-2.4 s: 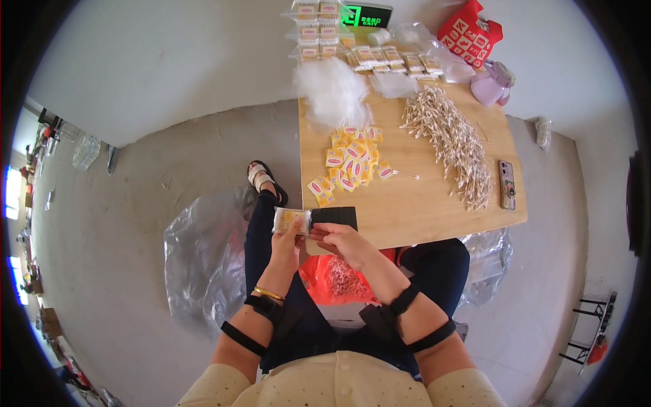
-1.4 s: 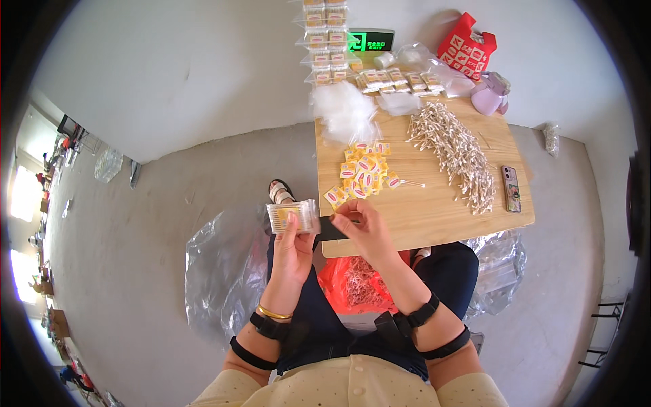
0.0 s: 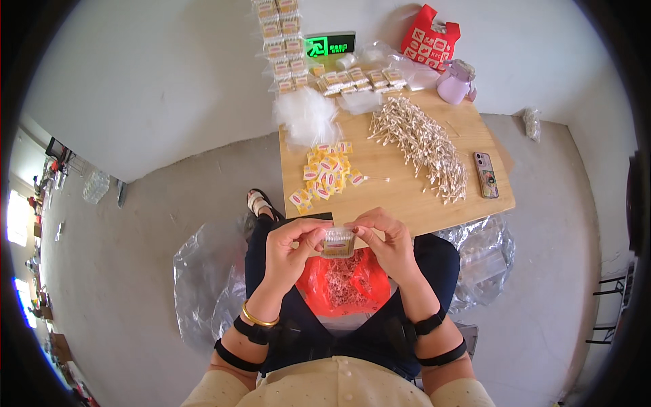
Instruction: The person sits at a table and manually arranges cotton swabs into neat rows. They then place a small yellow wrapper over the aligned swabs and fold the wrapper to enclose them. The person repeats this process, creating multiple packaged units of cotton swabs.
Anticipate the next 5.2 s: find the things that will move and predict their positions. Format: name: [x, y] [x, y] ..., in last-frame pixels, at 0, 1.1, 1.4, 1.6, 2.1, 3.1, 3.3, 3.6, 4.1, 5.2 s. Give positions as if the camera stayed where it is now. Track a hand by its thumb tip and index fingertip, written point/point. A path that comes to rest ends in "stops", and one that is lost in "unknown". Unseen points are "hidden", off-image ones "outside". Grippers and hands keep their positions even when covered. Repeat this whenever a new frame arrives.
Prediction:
filled cotton swab packet with yellow label: [338, 242] [328, 222] [327, 223] [328, 221] [324, 225] [331, 226] [329, 221] stops
left hand: [322, 230]/[328, 225] [324, 217]/[316, 221] [322, 219]/[312, 222] [322, 217]/[314, 218] [334, 230]/[329, 204] [333, 225]/[335, 219] [333, 227]/[333, 216] [331, 224]/[329, 216] [322, 224]/[317, 226] [321, 218]/[313, 220]
right hand: [354, 230]/[350, 225] [335, 218]/[341, 217] [334, 221]/[343, 221] [335, 220]/[344, 221] [325, 222]/[334, 219] [342, 216]/[343, 216] [342, 216]/[343, 216] [336, 218]/[339, 216] [334, 227]/[341, 223] [336, 221]/[338, 220]

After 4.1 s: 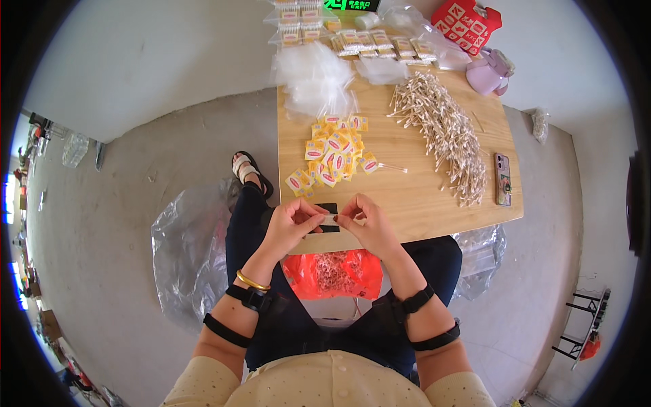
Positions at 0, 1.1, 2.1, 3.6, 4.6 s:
filled cotton swab packet with yellow label: [329, 220] [328, 216] [349, 273] [367, 346] [299, 207]
left hand: [322, 216]/[316, 217] [322, 209]/[311, 209] [350, 271]/[348, 261] [358, 331]/[363, 323] [298, 212]/[308, 192]
right hand: [336, 221]/[345, 216] [339, 213]/[341, 211] [380, 248]/[379, 248] [344, 302]/[337, 288] [377, 219]/[372, 211]

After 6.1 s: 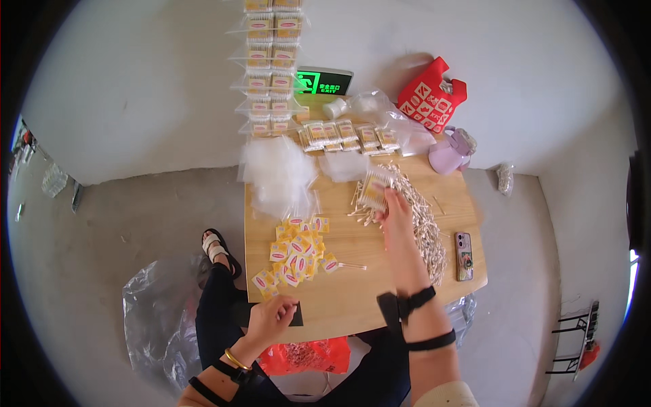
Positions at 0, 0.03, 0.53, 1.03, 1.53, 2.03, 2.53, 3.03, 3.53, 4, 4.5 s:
filled cotton swab packet with yellow label: [375, 189] [374, 180] [341, 131] [335, 130] stops
small empty clear plastic bag: hidden hidden hidden [345, 167] [301, 283] [288, 326] [293, 353] [311, 376] [310, 353] [281, 374] [281, 378]
left hand: [293, 309]/[292, 302] [293, 311]/[293, 305] [295, 320]/[295, 314] [294, 318]/[295, 313] [280, 284]/[300, 282] [279, 325]/[293, 323] [277, 350]/[293, 346] [294, 365]/[303, 359] [293, 364]/[287, 362] [271, 378]/[264, 372] [283, 384]/[293, 361]
right hand: [385, 190]/[380, 186] [382, 182]/[377, 178] [352, 134]/[356, 134] [351, 174]/[352, 169] [298, 316]/[293, 302] unknown

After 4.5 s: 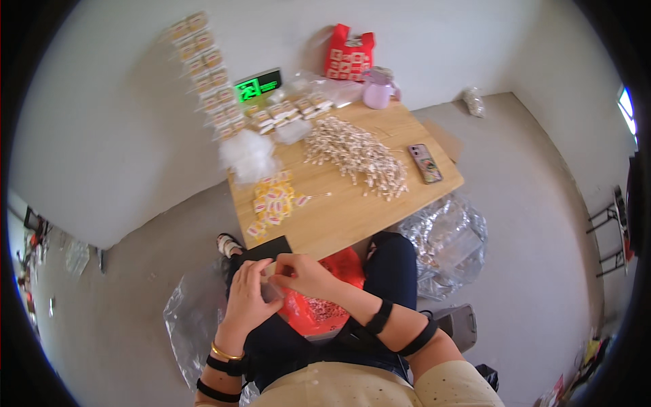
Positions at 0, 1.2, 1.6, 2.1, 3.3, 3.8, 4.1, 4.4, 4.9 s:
small empty clear plastic bag: [271, 285] [236, 267] [238, 263] [255, 256] [247, 258] stops
handful of loose cotton swabs: hidden hidden hidden hidden hidden [361, 166] [360, 168] [357, 185] [328, 211]
left hand: [278, 297]/[270, 260] [249, 278]/[239, 260] [253, 276]/[240, 255] [274, 270]/[260, 246] [337, 245]/[323, 218] [338, 252]/[325, 225] [339, 252]/[325, 225] [338, 252]/[325, 224] [337, 250]/[332, 222]
right hand: [274, 280]/[280, 277] [281, 275]/[284, 276] [281, 278]/[284, 278] [282, 274]/[286, 274] [331, 220]/[331, 218] [344, 172]/[364, 163] [353, 174]/[361, 171] [356, 195]/[361, 195] [345, 212]/[342, 204]

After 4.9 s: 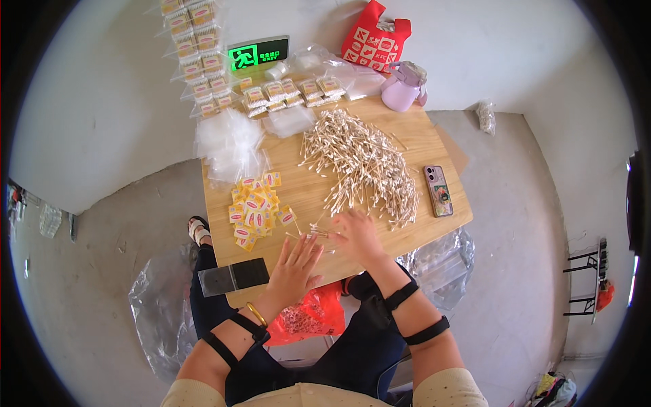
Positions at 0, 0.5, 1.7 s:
left hand: [321, 279]/[320, 246] [329, 260]/[327, 227] [282, 250]/[290, 239]
right hand: [337, 234]/[336, 224] [347, 199]/[333, 188] [339, 250]/[348, 229]

